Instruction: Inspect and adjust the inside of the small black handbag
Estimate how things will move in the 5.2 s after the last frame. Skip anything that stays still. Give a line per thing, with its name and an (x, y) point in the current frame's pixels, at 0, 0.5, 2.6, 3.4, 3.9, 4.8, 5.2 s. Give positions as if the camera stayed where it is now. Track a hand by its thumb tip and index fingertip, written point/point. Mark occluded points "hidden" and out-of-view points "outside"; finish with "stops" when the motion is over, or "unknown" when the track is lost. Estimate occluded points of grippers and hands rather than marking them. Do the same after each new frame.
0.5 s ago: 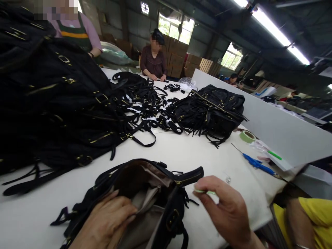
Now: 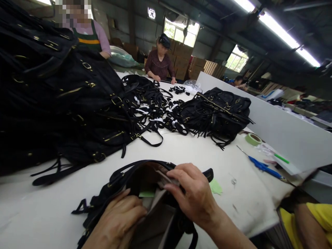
small black handbag: (145, 207) (143, 214) (151, 183) (145, 187) (149, 190) (159, 189) (176, 178)
left hand: (141, 215)/(147, 220) (114, 186)/(123, 187) (118, 200)/(109, 174) (24, 198)/(12, 206) outside unknown
right hand: (168, 184)/(167, 175) (171, 198)/(178, 204) (151, 165)/(154, 156) (152, 173)/(153, 166) (153, 172)/(151, 169) (144, 164)/(138, 159) (149, 160)/(145, 154)

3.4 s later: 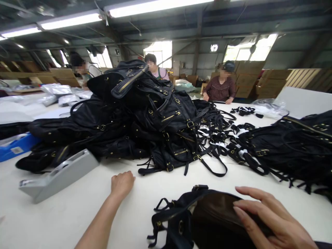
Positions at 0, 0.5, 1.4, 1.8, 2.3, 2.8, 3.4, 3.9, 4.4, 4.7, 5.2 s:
small black handbag: (218, 223) (225, 231) (251, 244) (278, 246) (278, 246) (278, 246) outside (235, 248) (228, 248) outside outside
left hand: (135, 177)/(131, 179) (123, 168)/(123, 173) (154, 131)/(160, 124) (190, 156)/(194, 152) (192, 160)/(199, 154) (192, 156)/(198, 155) (239, 218)/(230, 191) (215, 192)/(210, 185) (193, 211)/(193, 195) (199, 206)/(194, 203) (199, 230)/(190, 239)
right hand: (239, 214)/(236, 204) (241, 215)/(236, 209) (233, 200)/(227, 191) (248, 200)/(240, 190) (220, 202)/(216, 194) (252, 196)/(243, 190) outside (214, 190)/(211, 193) (211, 202)/(206, 201) (204, 218)/(199, 209) (202, 222)/(200, 218)

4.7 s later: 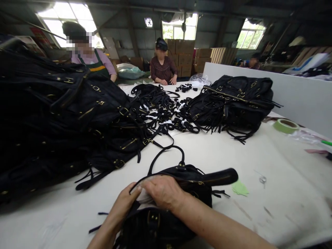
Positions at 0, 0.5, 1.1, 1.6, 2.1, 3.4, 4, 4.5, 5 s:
small black handbag: (166, 204) (166, 211) (166, 219) (164, 222) (166, 223) (165, 222) stops
left hand: (143, 185)/(142, 184) (143, 204)/(137, 217) (131, 223)/(133, 227) (128, 229)/(128, 239) (130, 225)/(128, 240) (133, 224)/(138, 223) (133, 232)/(135, 236) (127, 231)/(125, 241) (117, 232)/(116, 232)
right hand: (149, 191)/(145, 187) (149, 195)/(147, 194) (149, 204)/(146, 202) (141, 223)/(139, 220) (143, 233)/(146, 233) (148, 216)/(145, 222) (148, 215)/(144, 220) stops

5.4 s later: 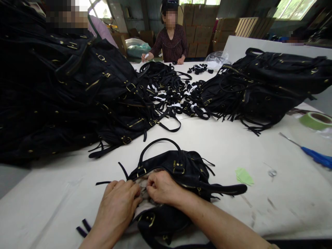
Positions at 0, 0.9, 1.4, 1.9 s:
right hand: (150, 188)/(147, 191) (153, 192)/(148, 196) (153, 205)/(152, 208) (150, 201)/(151, 203)

